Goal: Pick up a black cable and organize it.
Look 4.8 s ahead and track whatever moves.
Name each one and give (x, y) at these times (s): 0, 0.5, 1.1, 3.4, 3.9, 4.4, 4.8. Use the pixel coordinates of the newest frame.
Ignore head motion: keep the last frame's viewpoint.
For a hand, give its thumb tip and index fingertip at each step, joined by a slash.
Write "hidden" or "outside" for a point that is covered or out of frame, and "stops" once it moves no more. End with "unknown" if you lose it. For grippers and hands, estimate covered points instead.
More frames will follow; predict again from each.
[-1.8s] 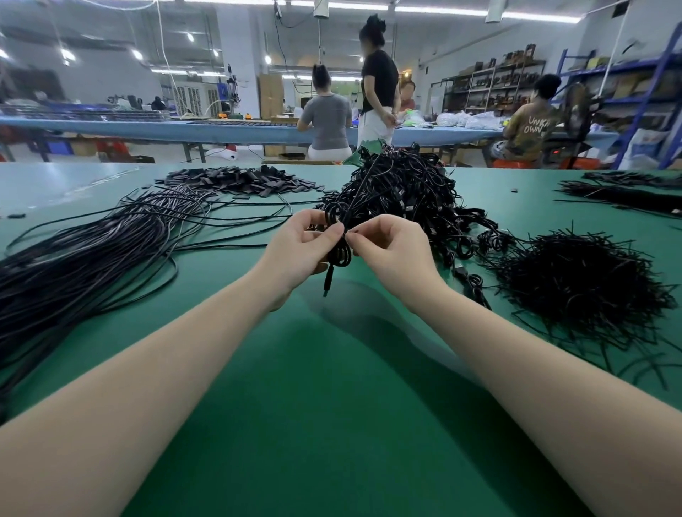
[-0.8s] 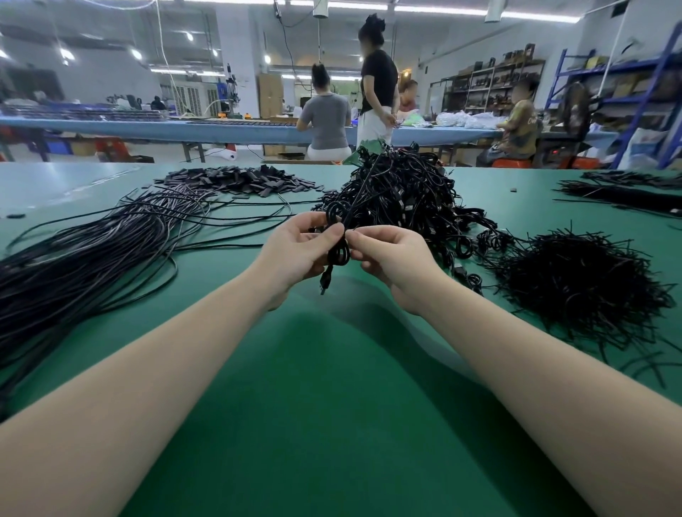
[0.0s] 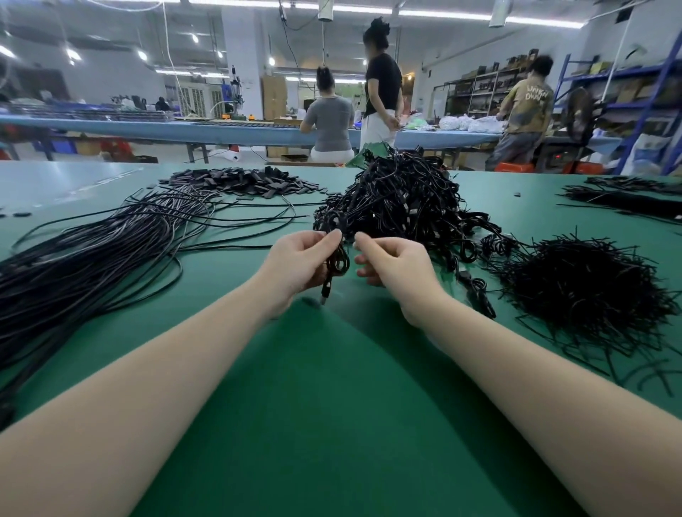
black USB cable: hidden hidden hidden hidden hidden (264, 52) (361, 305)
right hand: (356, 238)/(353, 253) (345, 247)/(349, 253) (347, 249)/(344, 247) (330, 281)/(333, 279) (331, 282)/(330, 278) (337, 256)/(356, 213) (413, 233)/(397, 229)

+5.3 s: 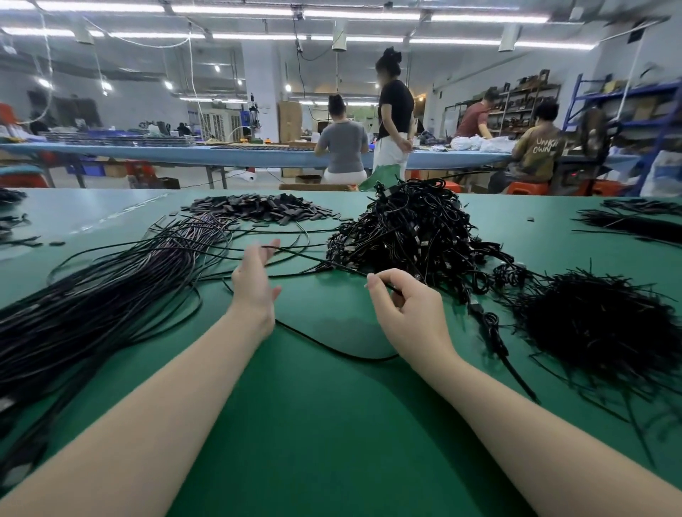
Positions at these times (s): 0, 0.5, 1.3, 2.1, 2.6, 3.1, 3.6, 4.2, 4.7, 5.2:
black USB cable: (336, 351) (301, 352) (314, 286) (330, 276) (323, 260) (332, 284) (340, 292) (350, 293) (352, 296) (352, 281)
left hand: (270, 241)/(282, 242) (293, 160)/(285, 196) (364, 263)/(361, 325) (345, 232)/(372, 260) (318, 212)/(330, 227) (345, 246)/(357, 271) (351, 248)/(366, 266) (357, 256)/(367, 277) (354, 256)/(368, 280) (368, 267)/(386, 286)
right hand: (372, 278)/(369, 292) (361, 282)/(380, 312) (357, 269)/(385, 299) (359, 255)/(346, 274) (342, 292)/(332, 314) (349, 286)/(342, 294) (340, 283)/(332, 299) (332, 305)/(348, 313) (329, 310)/(336, 307) (359, 298)/(360, 302)

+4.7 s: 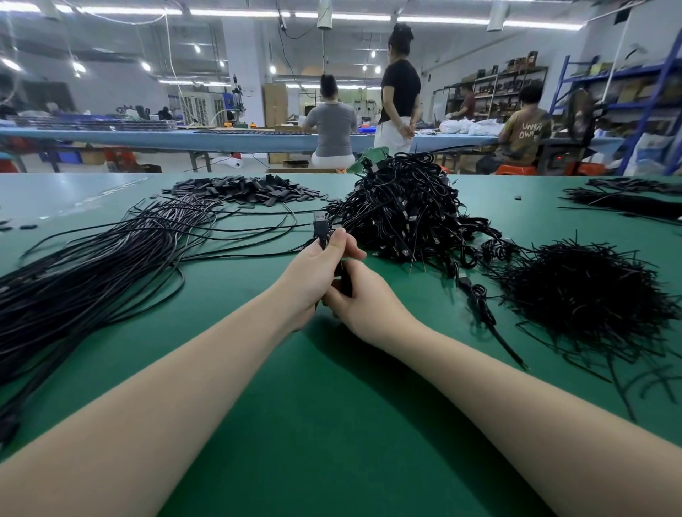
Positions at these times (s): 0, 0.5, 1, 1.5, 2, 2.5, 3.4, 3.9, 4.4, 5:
black USB cable: (339, 269) (339, 253) (363, 244) (354, 277) (372, 279) (341, 258) (342, 264) (379, 281) (337, 244) (335, 256)
black twist tie: hidden hidden hidden hidden hidden hidden (349, 268) (369, 272) (341, 253) (341, 260)
left hand: (340, 228)/(356, 251) (355, 238)/(374, 258) (343, 243)/(340, 244) (345, 277)/(331, 282) (371, 281)/(372, 300) (332, 261)/(335, 284) (344, 265)/(335, 284) (373, 280)/(359, 279) (335, 246)/(336, 247) (334, 249)/(336, 256)
right hand: (315, 283)/(323, 280) (346, 271)/(347, 275) (365, 260)/(371, 279) (366, 268)/(365, 270) (397, 253)/(380, 250) (516, 336)/(528, 327) (342, 252)/(337, 247) (359, 260)/(365, 257) (342, 254)/(340, 257) (341, 260)/(336, 267)

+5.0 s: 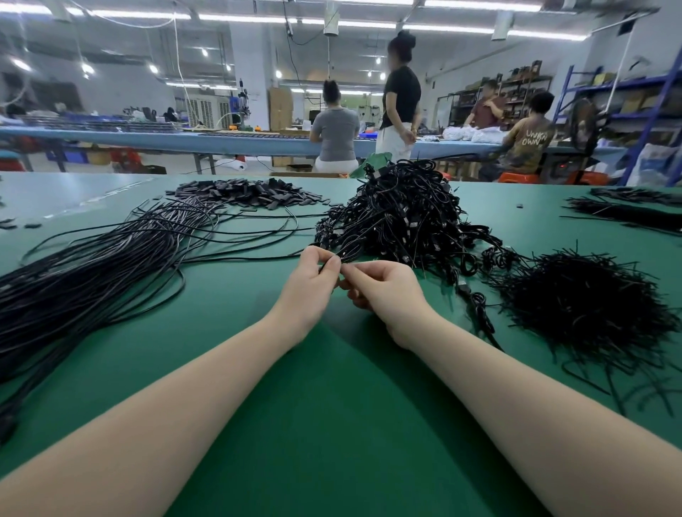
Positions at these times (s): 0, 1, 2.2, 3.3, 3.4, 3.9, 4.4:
black USB cable: (336, 262) (343, 255) (320, 278) (330, 270) (332, 269) (308, 288) (324, 278)
black twist tie: (341, 267) (349, 259) (337, 264) (345, 267) (342, 270) (324, 276) (337, 269)
left hand: (334, 255)/(337, 263) (336, 232)/(352, 263) (335, 260)/(347, 252) (337, 265)/(342, 263) (333, 264)/(338, 265) (326, 271)/(336, 268) (319, 283)/(351, 262)
right hand: (341, 266)/(336, 274) (351, 265)/(355, 272) (349, 270)/(354, 273) (353, 270)/(348, 273) (349, 273)/(347, 277) (344, 273)/(338, 278) (354, 268)/(349, 268)

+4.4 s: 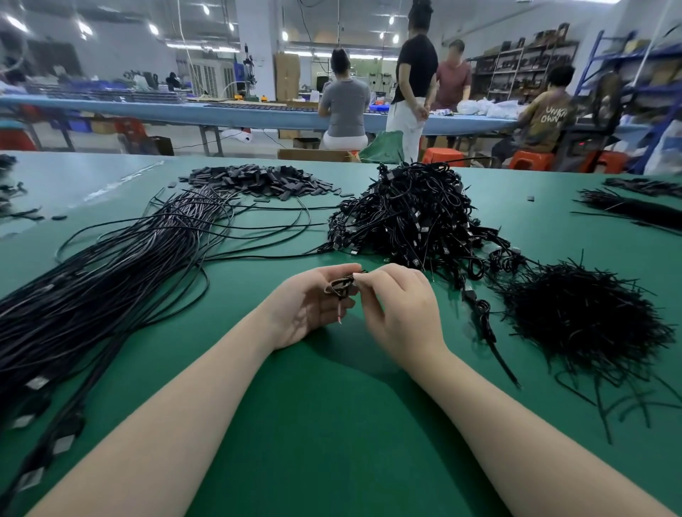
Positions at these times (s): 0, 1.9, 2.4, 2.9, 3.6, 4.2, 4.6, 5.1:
black USB cable: hidden hidden hidden (54, 216) (358, 300) (312, 247) (311, 270) (314, 271)
left hand: (335, 289)/(365, 273) (256, 237)/(258, 223) unknown
right hand: (369, 279)/(364, 279) (355, 291)/(353, 287) (355, 292)/(350, 289) (355, 291)/(350, 288) (414, 257)/(403, 251) (328, 280)/(315, 299) (347, 245)/(339, 272) (359, 215)/(363, 253)

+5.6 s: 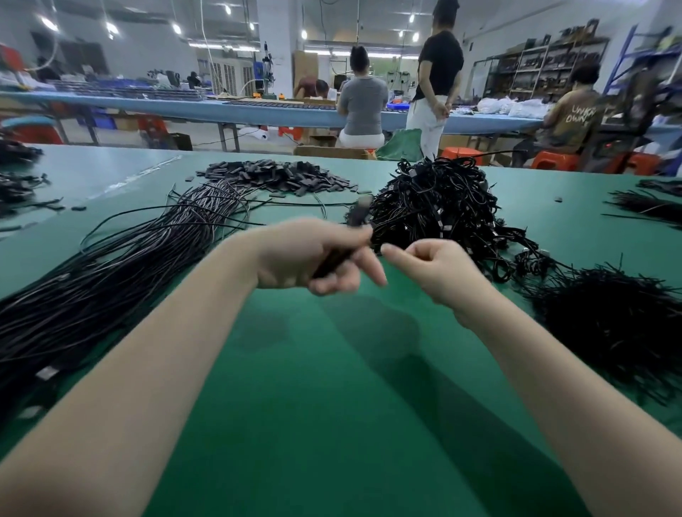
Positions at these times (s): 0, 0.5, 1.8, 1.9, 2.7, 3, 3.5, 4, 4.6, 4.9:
black USB cable: (336, 258) (324, 226) (391, 254) (384, 267) (359, 256) (361, 260) (360, 259) (363, 259) (373, 265) (377, 281)
left hand: (372, 230)/(382, 275) (328, 168)/(341, 182) (368, 244)/(366, 237) (355, 271)/(376, 234) (359, 266)/(349, 289) (359, 270)/(345, 292) (359, 268)/(348, 293) (361, 269)/(347, 293) (373, 278)/(361, 297) (381, 285)/(365, 297)
right hand: (382, 244)/(407, 272) (358, 275)/(342, 287) (392, 267)/(390, 287) (385, 277)/(391, 296) (542, 300)/(553, 284) (552, 289)/(556, 282) (549, 304)/(563, 294) (558, 299)/(547, 292) (410, 263)/(400, 266) (398, 271)/(389, 269)

